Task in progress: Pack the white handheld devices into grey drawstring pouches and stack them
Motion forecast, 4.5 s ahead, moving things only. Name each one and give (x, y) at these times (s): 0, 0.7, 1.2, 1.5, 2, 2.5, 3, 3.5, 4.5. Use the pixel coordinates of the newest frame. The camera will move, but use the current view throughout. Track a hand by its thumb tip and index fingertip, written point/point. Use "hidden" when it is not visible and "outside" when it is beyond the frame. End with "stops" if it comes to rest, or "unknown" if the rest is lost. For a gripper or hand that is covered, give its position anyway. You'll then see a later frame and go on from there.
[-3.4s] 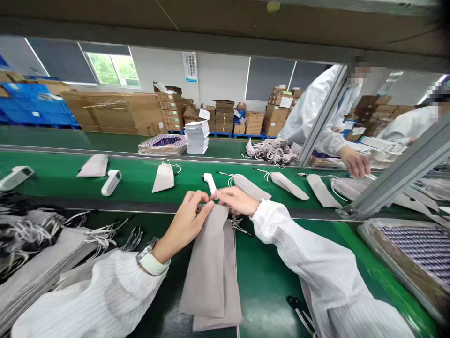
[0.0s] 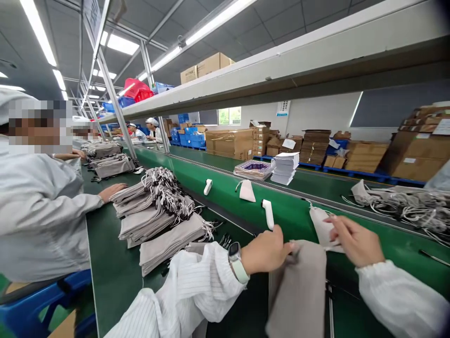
grey drawstring pouch: hidden (355, 245) (362, 250) (379, 253) outside outside outside outside hidden
white handheld device: (268, 213) (268, 213) (268, 213) (268, 213) (268, 213) (268, 213) (268, 213) (268, 213) (389, 236)
grey drawstring pouch: (299, 291) outside outside outside outside outside outside outside outside
left hand: (302, 250)/(296, 254) (297, 223)/(291, 240) (305, 236)/(282, 248) (302, 231)/(282, 242) (331, 261)/(304, 264) (332, 273)/(308, 275) (329, 272)/(305, 275) (297, 296)/(287, 287) (315, 284)/(307, 289)

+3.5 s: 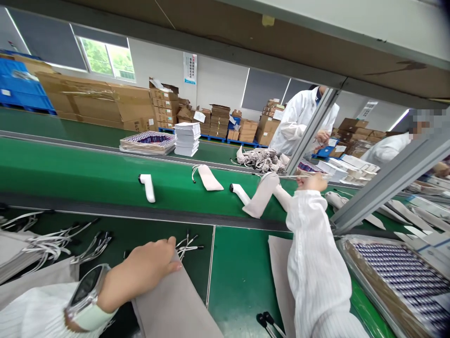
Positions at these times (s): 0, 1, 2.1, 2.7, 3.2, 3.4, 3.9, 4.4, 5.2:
grey drawstring pouch: (262, 195) (319, 212) (319, 212) (319, 212) (319, 212) (319, 212) (319, 212) hidden hidden
white handheld device: (240, 193) (234, 183) (186, 216) hidden hidden hidden hidden hidden hidden
white handheld device: (148, 187) (148, 187) (148, 187) (148, 187) (148, 187) (148, 187) (233, 194) (227, 185) (196, 203)
grey drawstring pouch: (172, 302) (194, 296) (180, 294) (198, 256) (207, 231) (257, 177) (268, 202) stops
grey drawstring pouch: hidden hidden hidden (217, 292) (217, 292) (236, 290) (236, 290) (222, 283) (197, 276)
left hand: (176, 261)/(170, 258) (190, 242)/(185, 249) (189, 229)/(178, 236) (178, 219)/(154, 240) (189, 230)/(189, 224) (192, 260)/(180, 263) (201, 269)/(194, 265) (195, 247)/(197, 248) (191, 232)/(187, 235)
right hand: (303, 162)/(286, 164) (236, 171)/(244, 160) (189, 203)/(193, 207) (222, 175)/(215, 187) (223, 180)/(215, 184) (286, 164)/(276, 159) (235, 188)/(238, 179) (230, 190)/(228, 171) (193, 211)/(190, 196)

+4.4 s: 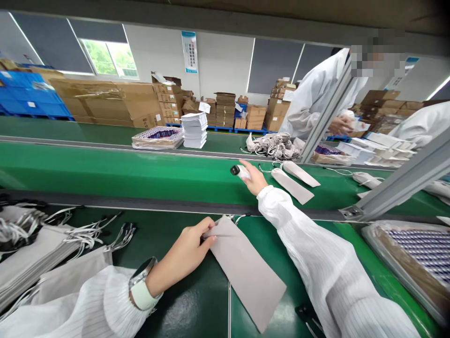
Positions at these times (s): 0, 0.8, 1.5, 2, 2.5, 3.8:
white handheld device: (241, 173) (209, 192) hidden hidden hidden hidden
grey drawstring pouch: (246, 270) (224, 267) (186, 265) (261, 175) (265, 198) (265, 198)
thin stack of grey pouches: (74, 272) (74, 272) (74, 272) (74, 272) (74, 272) (136, 319)
left hand: (214, 235)/(216, 236) (210, 222)/(206, 224) (166, 223)/(178, 235) (94, 232)/(95, 225) unknown
right hand: (244, 178)/(241, 159) (210, 200)/(205, 185) (210, 202)/(202, 195) (255, 166)/(272, 155) outside/(177, 277) unknown

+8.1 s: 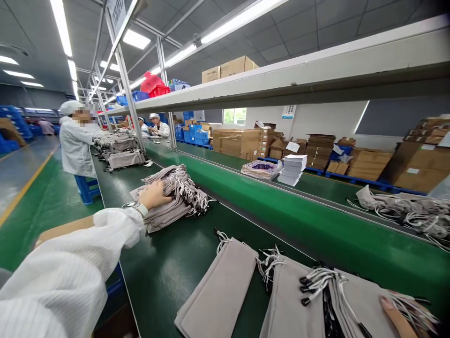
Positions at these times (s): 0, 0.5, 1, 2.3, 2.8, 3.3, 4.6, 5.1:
bundle of grey pouches: (158, 192) (149, 163) (245, 295) outside outside outside outside hidden
left hand: (173, 190)/(167, 184) (158, 159)/(157, 157) (256, 228)/(258, 221) outside outside unknown

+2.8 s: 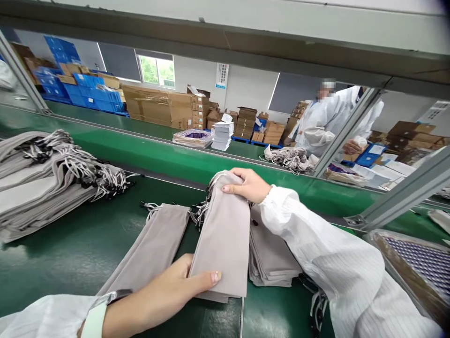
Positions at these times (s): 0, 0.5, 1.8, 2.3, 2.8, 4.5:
bundle of grey pouches: (224, 237) (229, 266) (275, 239) hidden hidden hidden
bundle of grey pouches: hidden hidden hidden (20, 190) (7, 156) (245, 251)
right hand: (225, 187)/(228, 182) (228, 211)/(220, 210) unknown

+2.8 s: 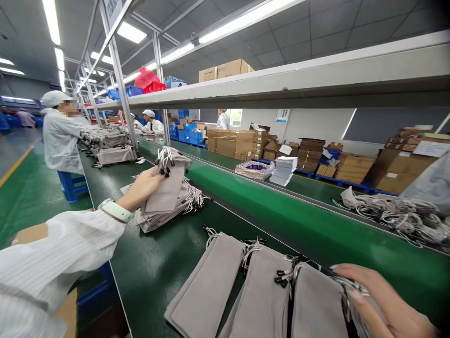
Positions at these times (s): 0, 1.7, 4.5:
bundle of grey pouches: (167, 183) outside outside
bundle of grey pouches: hidden (165, 210) outside
left hand: (166, 171)/(168, 173) outside outside/(261, 335)
right hand: (349, 290)/(335, 271) (304, 278)/(303, 250) (289, 297)/(277, 258)

